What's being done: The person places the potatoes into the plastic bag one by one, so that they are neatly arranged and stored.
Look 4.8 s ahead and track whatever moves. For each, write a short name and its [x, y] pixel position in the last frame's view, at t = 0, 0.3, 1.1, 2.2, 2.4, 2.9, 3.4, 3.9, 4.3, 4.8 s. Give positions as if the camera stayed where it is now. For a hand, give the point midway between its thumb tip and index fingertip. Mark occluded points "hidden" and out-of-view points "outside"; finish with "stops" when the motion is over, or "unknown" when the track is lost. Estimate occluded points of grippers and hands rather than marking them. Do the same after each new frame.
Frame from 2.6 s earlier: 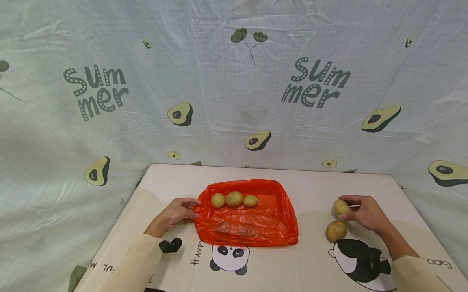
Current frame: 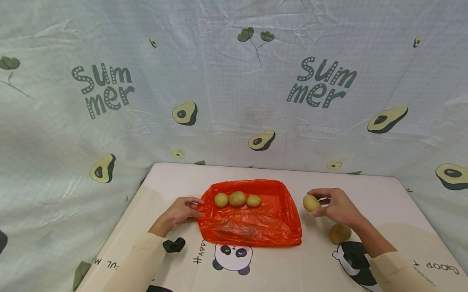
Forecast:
small pale yellow potato: [312, 204] [307, 203] [294, 201] [284, 199] [282, 199] [278, 199] [275, 198] [273, 198] stops
right hand: [305, 204] [300, 204] [287, 202] [276, 200] [275, 200] [271, 200] [269, 199] stops

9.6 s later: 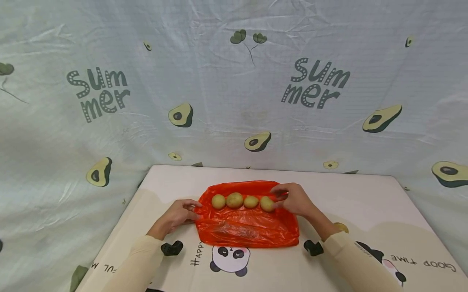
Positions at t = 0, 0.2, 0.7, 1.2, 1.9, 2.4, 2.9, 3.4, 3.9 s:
right hand: [269, 199] [271, 199] [276, 201] [283, 203] [294, 208] [300, 214] [308, 216] [313, 218] [320, 219]

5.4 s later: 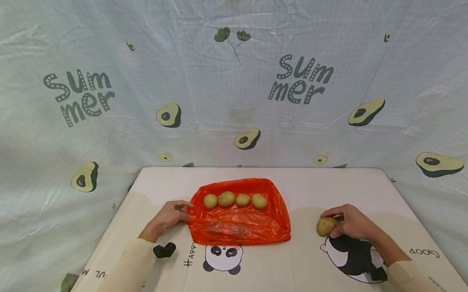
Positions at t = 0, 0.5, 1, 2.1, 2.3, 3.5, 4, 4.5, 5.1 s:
large brownish potato: [328, 226] [323, 222] [319, 220] [309, 217] [307, 216] [299, 213] [293, 213] [289, 213] [283, 214]
right hand: [322, 228] [317, 225] [314, 222] [303, 219] [302, 219] [292, 215] [287, 215] [283, 216] [277, 215]

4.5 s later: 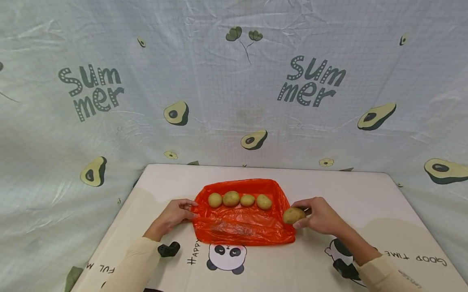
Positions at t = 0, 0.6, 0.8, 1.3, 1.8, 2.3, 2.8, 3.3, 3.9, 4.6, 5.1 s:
large brownish potato: [294, 216] [288, 216] [286, 215] [279, 215] [273, 215] [265, 214] [259, 214] [255, 214] [250, 214] [246, 214] [244, 215]
right hand: [287, 218] [282, 217] [280, 216] [273, 217] [267, 216] [260, 214] [253, 213] [249, 214] [244, 213] [241, 214] [239, 215]

